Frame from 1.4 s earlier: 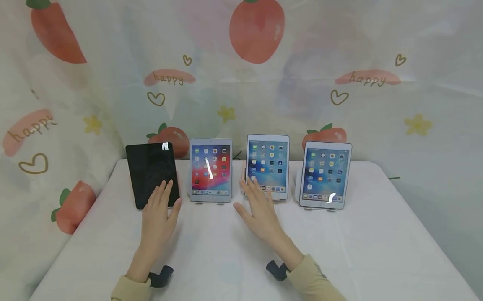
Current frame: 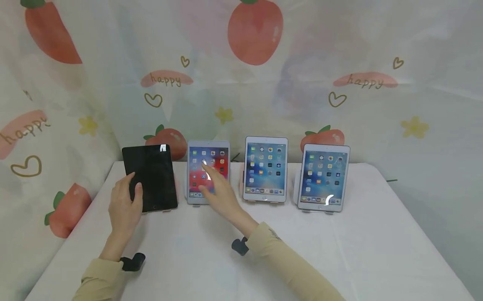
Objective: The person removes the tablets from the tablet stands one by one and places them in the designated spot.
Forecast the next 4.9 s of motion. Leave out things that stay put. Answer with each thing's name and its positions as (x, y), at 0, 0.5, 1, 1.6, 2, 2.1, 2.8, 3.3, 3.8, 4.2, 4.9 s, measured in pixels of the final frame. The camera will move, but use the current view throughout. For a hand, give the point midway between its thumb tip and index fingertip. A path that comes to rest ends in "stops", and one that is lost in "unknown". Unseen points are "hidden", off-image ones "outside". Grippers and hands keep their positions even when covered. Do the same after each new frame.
black tablet with screen off: (150, 178) (150, 178) (150, 178) (150, 178) (150, 179) (151, 179) (149, 180) (147, 182) (144, 194) (144, 206) (145, 227)
left hand: (146, 179) (136, 173) (131, 164) (132, 159) (135, 159) (136, 159) (133, 162) (127, 163) (123, 171) (125, 179) (130, 195)
right hand: (210, 175) (195, 170) (187, 161) (180, 158) (180, 157) (180, 156) (178, 158) (178, 160) (178, 168) (179, 177) (182, 195)

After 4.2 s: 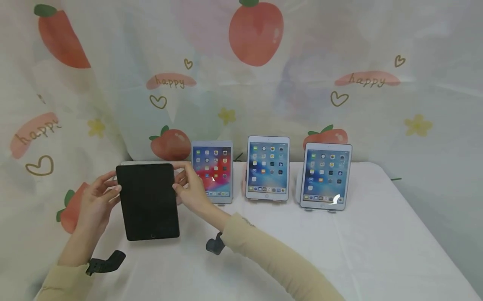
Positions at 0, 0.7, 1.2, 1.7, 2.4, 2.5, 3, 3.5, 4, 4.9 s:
black tablet with screen off: (149, 202) (150, 223) (150, 234) (151, 240) (148, 245) (148, 245) (148, 246) (149, 248) stops
left hand: (131, 177) (136, 193) (140, 204) (145, 210) (143, 214) (142, 215) (140, 219) (144, 220) (144, 222) (143, 218)
right hand: (182, 175) (186, 193) (187, 203) (189, 210) (185, 214) (184, 215) (183, 215) (185, 217) (186, 220) (193, 223)

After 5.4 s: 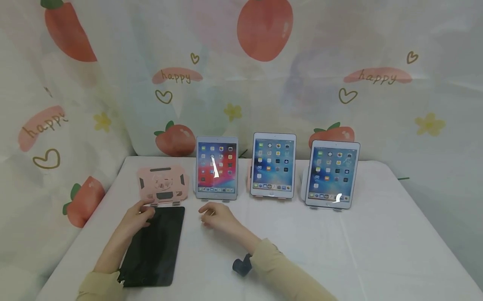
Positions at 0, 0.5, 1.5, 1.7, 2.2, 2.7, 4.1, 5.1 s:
left hand: (163, 205) (178, 196) (197, 176) (201, 173) (204, 162) (205, 150) (206, 145) (205, 146)
right hand: (209, 215) (222, 206) (246, 184) (248, 180) (251, 165) (251, 152) (246, 146) (246, 147)

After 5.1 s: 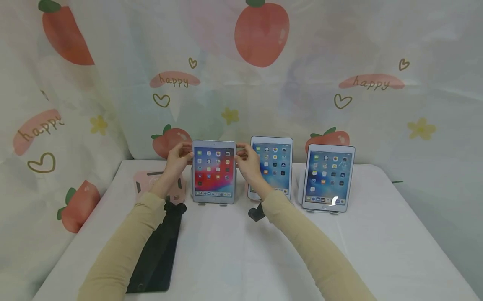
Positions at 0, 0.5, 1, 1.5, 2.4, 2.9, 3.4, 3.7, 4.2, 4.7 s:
white tablet with red wallpaper: (214, 171) (213, 173) (212, 178) (210, 187) (212, 211) (212, 225) (212, 231) (211, 232) (211, 234) (209, 236)
left hand: (203, 149) (201, 151) (198, 156) (195, 164) (195, 185) (196, 196) (196, 200) (196, 202) stops
right hand: (244, 151) (244, 152) (243, 158) (243, 164) (248, 184) (248, 197) (247, 203) (246, 204) (245, 202) (243, 207)

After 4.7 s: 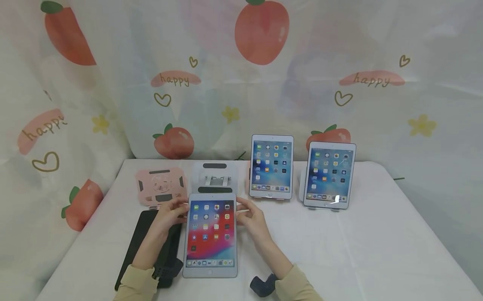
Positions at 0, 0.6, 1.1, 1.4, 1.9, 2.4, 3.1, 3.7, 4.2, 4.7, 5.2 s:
left hand: (198, 203) (200, 207) (200, 210) (200, 211) (200, 211) (200, 209) (217, 201) (233, 190) (242, 183) (248, 174) (254, 164)
right hand: (245, 204) (246, 211) (246, 212) (245, 212) (246, 211) (246, 212) (257, 204) (279, 187) (290, 179) (297, 167) (300, 157)

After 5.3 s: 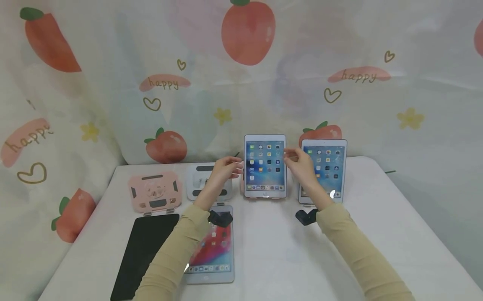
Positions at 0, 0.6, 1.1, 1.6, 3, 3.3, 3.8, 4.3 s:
left hand: (249, 162) (250, 152) (252, 147) (252, 148) (253, 151) stops

